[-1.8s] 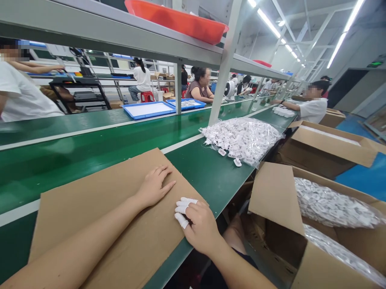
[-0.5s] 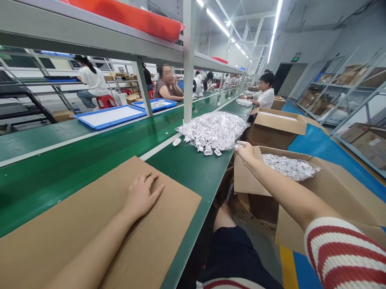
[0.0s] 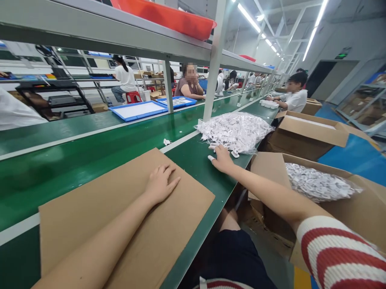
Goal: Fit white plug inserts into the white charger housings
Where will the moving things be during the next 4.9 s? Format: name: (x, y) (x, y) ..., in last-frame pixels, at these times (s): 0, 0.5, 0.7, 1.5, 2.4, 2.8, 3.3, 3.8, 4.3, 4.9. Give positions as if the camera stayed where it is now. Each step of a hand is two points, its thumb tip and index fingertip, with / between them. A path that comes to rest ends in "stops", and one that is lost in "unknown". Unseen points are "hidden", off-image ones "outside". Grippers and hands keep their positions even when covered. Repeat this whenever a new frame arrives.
white plug insert: (167, 142) (158, 145) (156, 148) (188, 178) (192, 180) (191, 181) (198, 176) (197, 184) (195, 180) (206, 183)
white charger housing: hidden (183, 128) (183, 128) (183, 128) (183, 128) (183, 128) (183, 128) (183, 128) (199, 130) (168, 241)
left hand: (178, 176)/(175, 169) (178, 178)/(175, 171) (178, 179)/(176, 172) (178, 177)/(175, 170) (178, 177)/(175, 169) (178, 177)/(175, 170) (177, 176)/(174, 169) (163, 150)/(163, 142) (177, 131)/(167, 136) (162, 230)/(147, 228)
right hand: (210, 157)/(209, 149) (162, 151)/(156, 145) (157, 152)/(154, 149) (184, 175)/(181, 177) (188, 188)/(188, 178) (186, 187)/(186, 180) (195, 180)/(193, 176) (191, 188)/(188, 186) (186, 187)/(186, 184) (197, 180)/(194, 176)

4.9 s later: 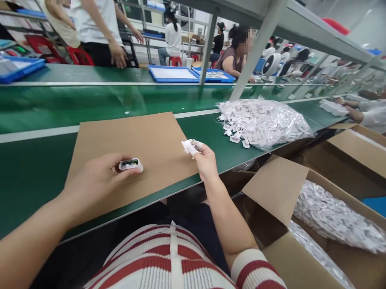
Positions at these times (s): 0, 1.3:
white plug insert: (189, 147) (142, 173)
white charger housing: (130, 165) (122, 179)
left hand: (142, 167)/(134, 163) (142, 182)/(144, 170)
right hand: (186, 144)/(187, 142) (151, 172)/(140, 174)

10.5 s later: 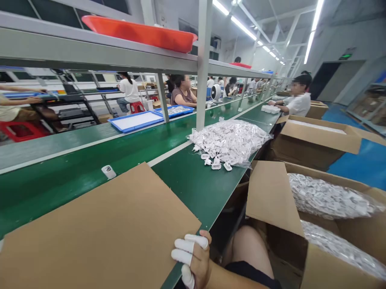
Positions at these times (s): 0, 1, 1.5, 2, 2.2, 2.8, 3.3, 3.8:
white charger housing: (109, 172) hidden hidden outside (97, 281) outside outside outside
white plug insert: hidden hidden (211, 165) (193, 165) (169, 188) (139, 248) outside outside
right hand: (183, 266)/(172, 254) (182, 260)/(174, 249) (214, 166)/(213, 163) (201, 168)/(194, 165) (175, 190)/(169, 187) (138, 249)/(136, 246) outside (110, 282)/outside

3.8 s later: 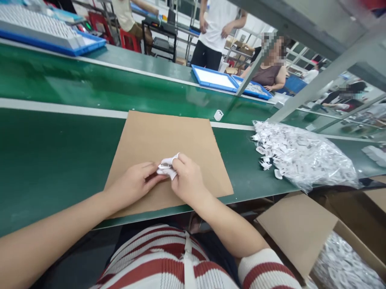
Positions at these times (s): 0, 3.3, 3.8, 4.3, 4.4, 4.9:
white charger housing: (163, 171) hidden hidden hidden hidden (56, 103)
white plug insert: (165, 166) hidden hidden hidden hidden (46, 97)
white charger housing: (218, 116) (218, 116) (210, 138) (198, 171) (197, 173) (174, 177)
white plug insert: hidden (265, 166) (264, 161) (248, 158) (244, 159) (178, 171)
left hand: (165, 175)/(165, 175) (157, 108)/(152, 96) unknown
right hand: (174, 170)/(165, 167) (259, 164)/(256, 160) (259, 161)/(259, 155) (246, 161)/(245, 155) (243, 162)/(241, 155) (183, 172)/(180, 166)

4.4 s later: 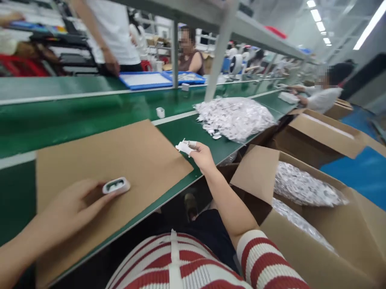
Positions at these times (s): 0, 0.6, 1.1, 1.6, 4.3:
white charger housing: (116, 186) (112, 198) (111, 198) (110, 198) (38, 126)
white plug insert: (183, 147) (114, 192) (114, 193) (113, 192) (28, 120)
left hand: (116, 195)/(115, 186) (123, 198)/(124, 190) (122, 199)/(121, 180) (121, 199)/(121, 181) unknown
right hand: (184, 150)/(182, 144) (120, 190)/(115, 186) (121, 190)/(111, 190) (122, 190)/(114, 191) (179, 144)/(180, 134)

